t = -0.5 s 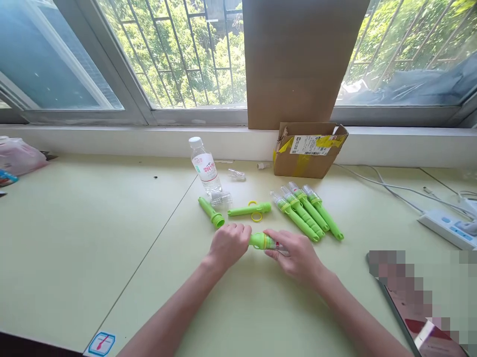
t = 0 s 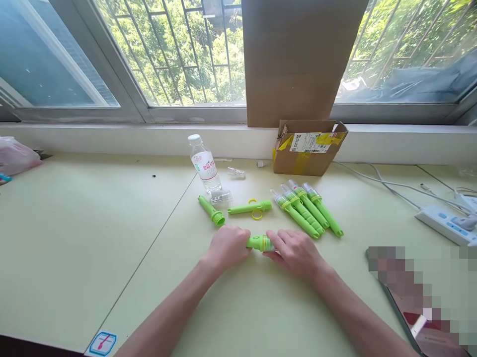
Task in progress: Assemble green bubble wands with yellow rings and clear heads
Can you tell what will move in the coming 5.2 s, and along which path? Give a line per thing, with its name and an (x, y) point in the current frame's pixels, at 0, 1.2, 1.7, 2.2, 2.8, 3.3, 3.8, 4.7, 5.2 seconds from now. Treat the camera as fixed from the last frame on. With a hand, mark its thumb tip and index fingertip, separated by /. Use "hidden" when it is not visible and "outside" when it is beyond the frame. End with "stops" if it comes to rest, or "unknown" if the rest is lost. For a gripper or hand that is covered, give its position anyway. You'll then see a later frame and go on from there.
green bubble wand with clear head: (257, 242) (264, 243) (269, 235) (268, 236) (263, 235) (278, 219) (281, 215) stops
left hand: (243, 243)/(240, 247) (249, 248)/(248, 253) (250, 232)/(253, 236) (253, 236)/(254, 240) (263, 243)/(261, 235) (285, 241)/(278, 214) (291, 241)/(285, 214) (270, 238)/(269, 222) (259, 234)/(267, 223)
right hand: (265, 251)/(268, 235) (286, 228)/(281, 232) (291, 238)/(289, 243) (291, 234)/(285, 235) (291, 224)/(290, 208) (327, 210)/(301, 197) (322, 208)/(292, 201) (289, 241)/(271, 247) (270, 245)/(261, 240)

